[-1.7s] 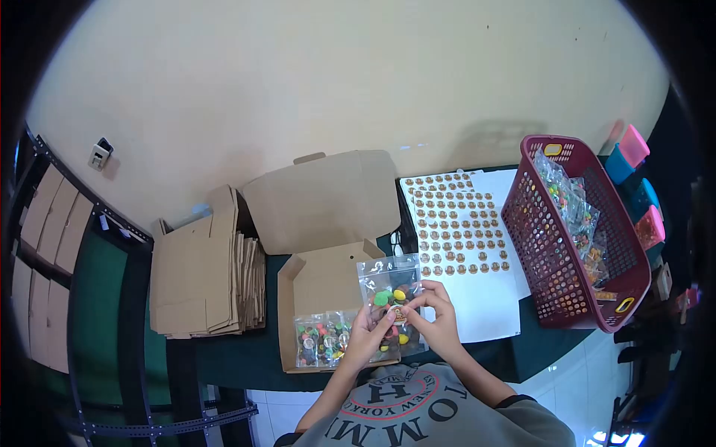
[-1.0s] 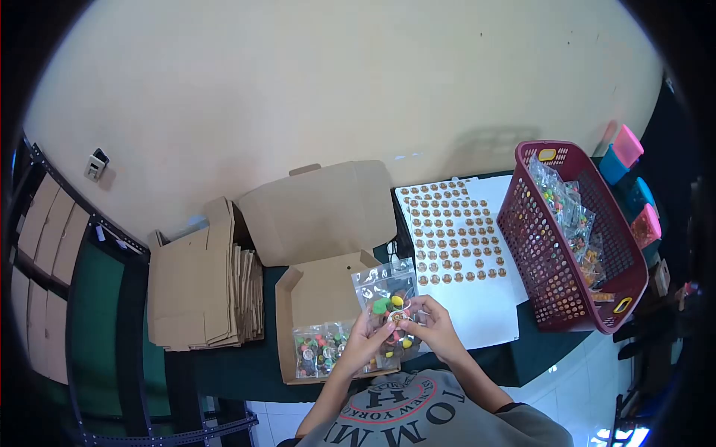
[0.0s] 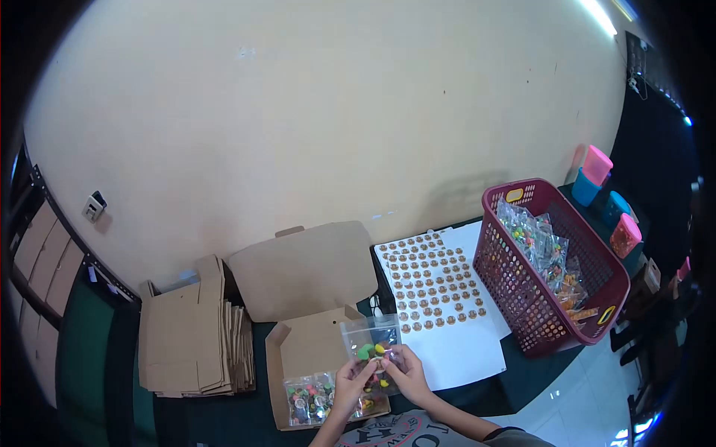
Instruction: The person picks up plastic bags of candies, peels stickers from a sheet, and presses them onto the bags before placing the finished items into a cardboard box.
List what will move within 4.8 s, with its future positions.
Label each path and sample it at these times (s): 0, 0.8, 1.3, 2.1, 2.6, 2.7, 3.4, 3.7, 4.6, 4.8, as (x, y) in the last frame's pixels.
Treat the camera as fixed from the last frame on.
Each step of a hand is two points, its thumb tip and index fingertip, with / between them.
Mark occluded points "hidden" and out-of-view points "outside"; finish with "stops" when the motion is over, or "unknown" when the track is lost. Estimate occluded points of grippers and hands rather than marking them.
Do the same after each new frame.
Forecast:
clear zip bag of mostly brown candies: (374, 355) (372, 350) (380, 339) (369, 342) (373, 347) (373, 349) (359, 366) (348, 361) (334, 379) (305, 382)
round brown and white sticker: (378, 363) (376, 357) (380, 349) (372, 349) (377, 354) (377, 356) (364, 373) (353, 368) hidden hidden
left hand: (370, 364)/(372, 356) (365, 359)/(370, 352) (373, 345)/(375, 341) (366, 345)/(367, 343) (372, 358)/(372, 351) (375, 363)/(374, 353) (332, 346)/(336, 346) (315, 340)/(321, 338) (316, 353)/(318, 357) (278, 352)/(282, 358)
right hand: (383, 363)/(383, 356) (385, 355)/(378, 350) (383, 342)/(390, 344) (373, 353)/(377, 350) (382, 350)/(382, 352) (378, 353)/(381, 354) (362, 380)/(371, 369) (360, 372)/(361, 366) (333, 369)/(349, 365) (314, 378)/(325, 374)

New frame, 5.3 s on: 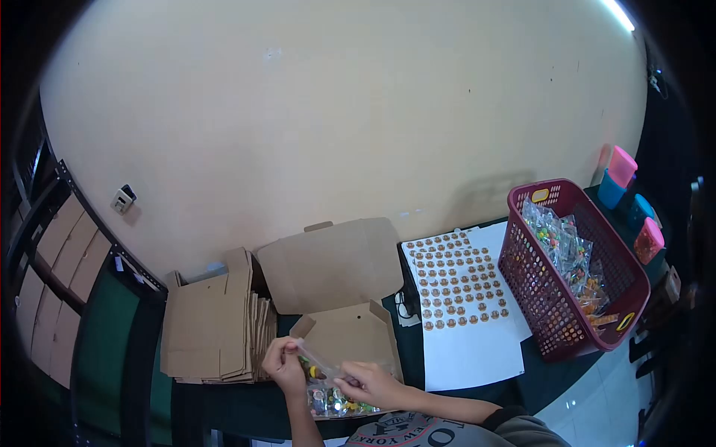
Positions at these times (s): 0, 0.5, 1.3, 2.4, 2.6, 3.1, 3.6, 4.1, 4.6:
clear zip bag of mostly brown candies: (320, 374) (385, 358) (348, 356) (382, 329) (367, 331) (359, 354) (370, 351) (357, 350) (343, 340)
round brown and white sticker: hidden hidden hidden hidden hidden (362, 354) (358, 354) (354, 354) (338, 340)
left hand: (290, 339)/(294, 345) (390, 357)/(389, 346) (336, 334)/(339, 339) (383, 370)/(375, 342) (354, 357)/(353, 346) (323, 342)/(342, 331) (368, 358)/(359, 340) (329, 351)/(334, 344) (345, 356)/(348, 355)
right hand: (338, 383)/(348, 379) (392, 355)/(393, 355) (353, 354)/(360, 347) (439, 307)/(425, 304) (427, 316)/(430, 296) (388, 369)/(379, 369) (385, 369)/(372, 364) (386, 363)/(378, 361) (384, 352)/(377, 350)

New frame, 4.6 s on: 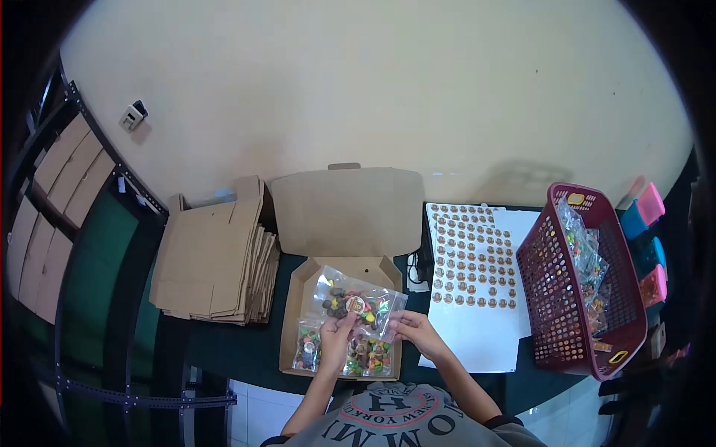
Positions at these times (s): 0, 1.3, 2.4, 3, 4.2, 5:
clear zip bag of mostly brown candies: (358, 303) (328, 306) stops
round brown and white sticker: (356, 304) (329, 309) stops
left hand: (351, 316)/(354, 315) (345, 322)/(335, 309) (433, 355)/(435, 342) (429, 364)/(431, 359) (579, 273)/(573, 258) (571, 292)/(572, 275)
right hand: (395, 321)/(388, 317) (367, 320)/(367, 312) (589, 362)/(602, 358) (598, 352)/(595, 355) (603, 348)/(603, 349) (605, 348)/(608, 347)

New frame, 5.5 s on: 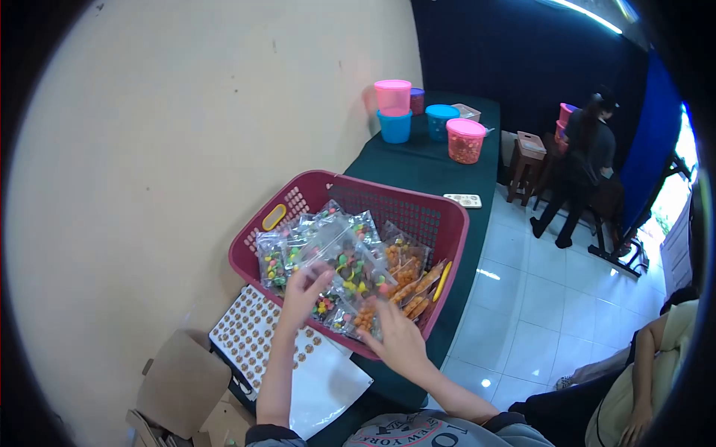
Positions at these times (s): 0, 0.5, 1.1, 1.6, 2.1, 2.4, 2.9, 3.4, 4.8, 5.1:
clear zip bag of colorful candies: (348, 266) (327, 369) (276, 413) (231, 419) outside outside outside outside stops
round brown and white sticker: hidden hidden (231, 402) (245, 400) (255, 398) (260, 395) (239, 411) outside stops
left hand: (332, 276)/(332, 270) (304, 370)/(310, 364) (275, 410)/(277, 403) (240, 432)/(239, 425) outside outside outside outside stops
right hand: (363, 333)/(377, 308) (343, 379)/(339, 360) (291, 425)/(300, 426) (262, 416)/(269, 421) (262, 400)/(259, 393) (261, 394)/(258, 387) (241, 408)/(243, 405) outside outside outside

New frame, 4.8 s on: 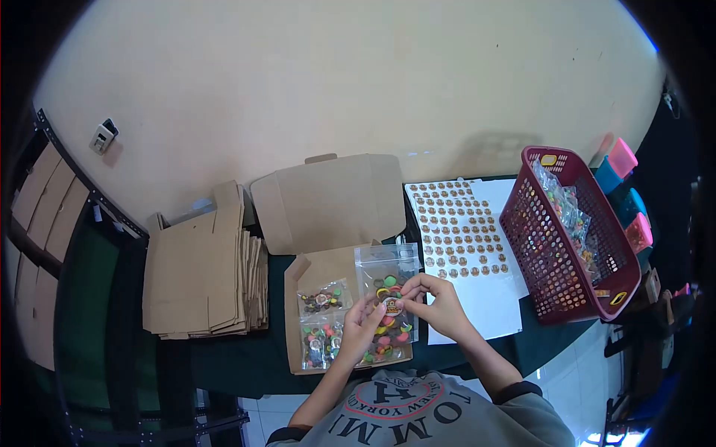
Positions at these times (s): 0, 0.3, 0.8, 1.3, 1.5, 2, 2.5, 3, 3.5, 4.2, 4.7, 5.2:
clear zip bag of colorful candies: (387, 296) (388, 295) (388, 295) (382, 299) (382, 298) (382, 303) (382, 301) (376, 304) (374, 305) (379, 302) (381, 305) (381, 309)
round brown and white sticker: (392, 306) (392, 304) (390, 304) (385, 306) (384, 306) (385, 311) (384, 309) (379, 312) (378, 312) (382, 311) stops
left hand: (379, 305)/(380, 295) (390, 313)/(382, 292) (388, 312)/(381, 291) (377, 302)/(379, 296) (379, 303)/(380, 296) (378, 314)/(378, 299) (382, 309)/(379, 295) (379, 322)/(373, 301) (374, 309)/(374, 298) (376, 309)/(376, 296) (381, 318)/(379, 300) (378, 314)/(378, 304)
right hand: (401, 304)/(405, 297) (399, 303)/(406, 297) (403, 291)/(423, 268) (388, 308)/(397, 286) (389, 312)/(395, 284) (393, 310)/(393, 288) (391, 318)/(396, 288) (386, 309)/(387, 294) (385, 309)/(388, 292) (390, 311)/(390, 291) (386, 312)/(391, 294) (390, 309)/(391, 300)

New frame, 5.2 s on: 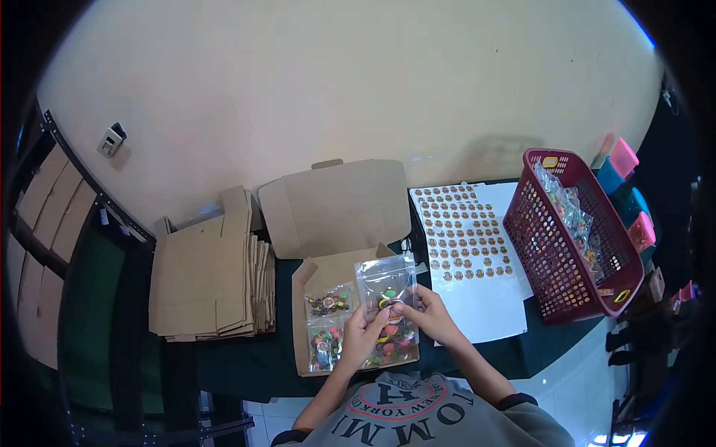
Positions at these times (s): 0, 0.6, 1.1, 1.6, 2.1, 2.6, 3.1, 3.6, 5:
clear zip bag of colorful candies: (388, 307) (388, 306) (386, 308) (387, 317) (360, 315) (350, 310) (366, 300) (353, 313) (362, 293)
round brown and white sticker: (393, 313) (391, 311) (388, 315) hidden hidden hidden hidden hidden (370, 291)
left hand: (386, 313)/(386, 303) (387, 314)/(386, 300) (370, 302)/(369, 287) (373, 304)/(372, 301) (350, 295)/(348, 297) (328, 281)/(330, 285) (356, 300)/(355, 295) (338, 294)/(341, 297) (340, 307)/(342, 307)
right hand: (397, 307)/(398, 298) (400, 314)/(399, 298) (394, 322)/(394, 296) (398, 317)/(403, 292) (375, 315)/(381, 308) (370, 313)/(376, 312) (368, 308)/(370, 286) (363, 311)/(372, 308) (396, 286)/(402, 264)

